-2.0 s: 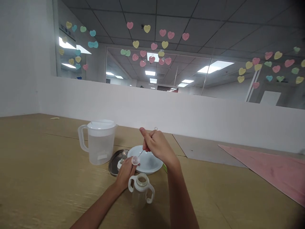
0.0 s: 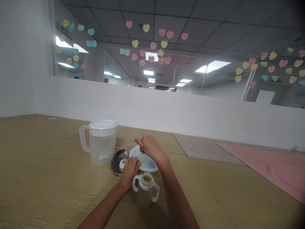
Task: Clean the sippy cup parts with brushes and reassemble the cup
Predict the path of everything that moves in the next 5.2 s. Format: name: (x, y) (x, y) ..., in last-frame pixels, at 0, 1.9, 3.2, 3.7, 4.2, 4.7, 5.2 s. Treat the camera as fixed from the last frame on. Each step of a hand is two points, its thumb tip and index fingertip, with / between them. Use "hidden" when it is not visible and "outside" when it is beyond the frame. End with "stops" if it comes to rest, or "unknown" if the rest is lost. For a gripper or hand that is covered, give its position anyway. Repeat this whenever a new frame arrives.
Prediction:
thin wire straw brush: (142, 150) (133, 157) hidden (134, 159) (143, 160) (146, 160) (150, 159)
right hand: (135, 140)/(142, 153) (133, 159)/(123, 162) (134, 163)/(133, 166) (139, 160)/(133, 162) (136, 157)/(131, 154) (137, 163)/(135, 162) (138, 153)/(144, 160)

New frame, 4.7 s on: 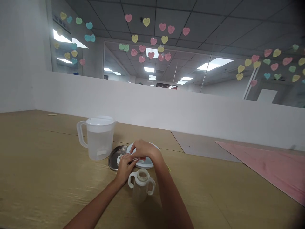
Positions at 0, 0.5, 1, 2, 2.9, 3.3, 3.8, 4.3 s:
thin wire straw brush: (125, 149) (128, 149) (114, 146) (118, 140) (142, 151) (132, 156) stops
clear straw with round top: (137, 156) (137, 155) (139, 154) (138, 153) (137, 152) (133, 151) (137, 151) hidden
left hand: (138, 158)/(139, 160) (137, 156)/(138, 163) (138, 156)/(138, 163) (138, 156)/(139, 162) (138, 156)/(140, 160) (136, 156)/(138, 160) (129, 152)/(132, 151) (120, 149)/(124, 148)
right hand: (133, 158)/(132, 157) (133, 148)/(139, 155) (142, 142)/(145, 150) (148, 132)/(150, 142) (151, 149)/(150, 148) (132, 156)/(133, 157) (138, 154)/(139, 156) (145, 166)/(144, 161)

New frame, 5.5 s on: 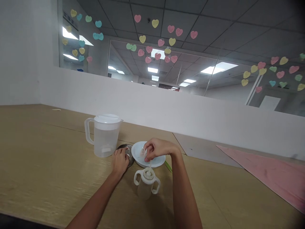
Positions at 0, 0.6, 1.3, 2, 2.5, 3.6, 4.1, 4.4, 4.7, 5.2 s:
clear sippy cup with white handles: (146, 183) (146, 183) (146, 183) (146, 183) (146, 183) (146, 183) (147, 183) (147, 180) (141, 173) (140, 173)
clear straw with round top: (146, 157) (148, 159) (149, 173) (149, 173) (149, 173) (149, 173) (149, 173) (149, 170) (142, 163) hidden
white screw collar with spout: hidden (126, 148) (140, 151) (138, 152) (139, 147) (140, 142) (151, 127) (151, 129) (144, 151) (145, 155)
left hand: (126, 155)/(128, 148) (124, 147)/(124, 146) (136, 153)/(136, 152) (131, 149)/(132, 152) (140, 155)/(137, 148) (138, 154)/(138, 150) (149, 183)/(152, 170) (148, 180)/(152, 167) (144, 169)/(144, 160) (142, 168)/(141, 158)
right hand: (146, 162)/(143, 157) (148, 168)/(146, 155) (138, 161)/(133, 147) (137, 159)/(134, 154) (138, 149)/(139, 148) (135, 142)/(141, 140) (154, 122)/(150, 126) (153, 127)/(150, 124) (144, 151)/(141, 148) (147, 156)/(144, 152)

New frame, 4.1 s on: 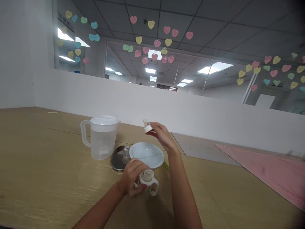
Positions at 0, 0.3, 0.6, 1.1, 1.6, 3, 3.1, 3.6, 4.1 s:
clear sippy cup with white handles: (146, 184) (145, 182) (139, 175) stops
clear straw with round top: (148, 174) (147, 172) (141, 164) hidden hidden (141, 161) stops
white screw collar with spout: (148, 127) (147, 130) (141, 152) (143, 157) (145, 157) (149, 155) (149, 156) (148, 154) (146, 156)
left hand: (147, 185)/(150, 172) (146, 182)/(150, 168) (142, 171)/(142, 161) (140, 169)/(139, 159) (141, 169)/(137, 161) (141, 170)/(138, 161) (141, 170)/(138, 161) (141, 170)/(139, 158) (141, 170)/(139, 157)
right hand: (151, 123)/(147, 127) (150, 128)/(147, 125) (142, 152)/(139, 149) (145, 157)/(142, 153) (146, 158)/(143, 154) (152, 155)/(147, 153) (151, 156)/(147, 153) (150, 154)/(146, 151) (149, 157)/(144, 154)

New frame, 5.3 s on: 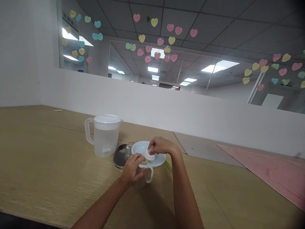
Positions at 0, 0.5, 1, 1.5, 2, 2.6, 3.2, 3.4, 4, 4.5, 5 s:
white screw collar with spout: (150, 155) (146, 161) (145, 162) stops
left hand: (144, 167)/(147, 160) (145, 172)/(143, 155) (146, 172)/(142, 154) (147, 174)/(144, 154) (148, 174)/(144, 155) (148, 174)/(144, 156) (150, 172)/(144, 157) (150, 172)/(143, 156) (144, 172)/(143, 158) (132, 156)/(132, 148) (129, 157)/(130, 150)
right hand: (152, 155)/(149, 152) (146, 161)/(146, 155) (144, 161)/(145, 156) (146, 160)/(142, 153) (140, 160)/(141, 150) (142, 163)/(140, 147) (141, 161)/(143, 157) (142, 166)/(139, 148) (142, 166)/(141, 153) (141, 169)/(140, 151) (140, 169)/(140, 151)

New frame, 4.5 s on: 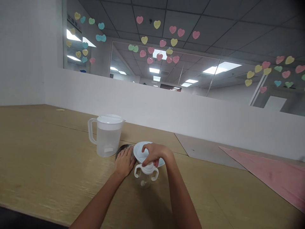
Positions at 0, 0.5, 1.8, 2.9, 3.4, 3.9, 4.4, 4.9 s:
clear dome cap: (130, 152) (130, 153) (142, 136) (155, 151) (152, 154) (148, 159) stops
left hand: (133, 157)/(133, 148) (131, 157)/(132, 151) (135, 156)/(135, 147) (146, 169)/(147, 162) (146, 169)/(146, 161) (147, 168)/(144, 159) (150, 169)/(145, 158) (150, 167)/(143, 167)
right hand: (143, 169)/(142, 152) (142, 170)/(142, 152) (139, 144)/(144, 132) (154, 154)/(149, 143) (152, 159)/(147, 149) (150, 167)/(145, 155) stops

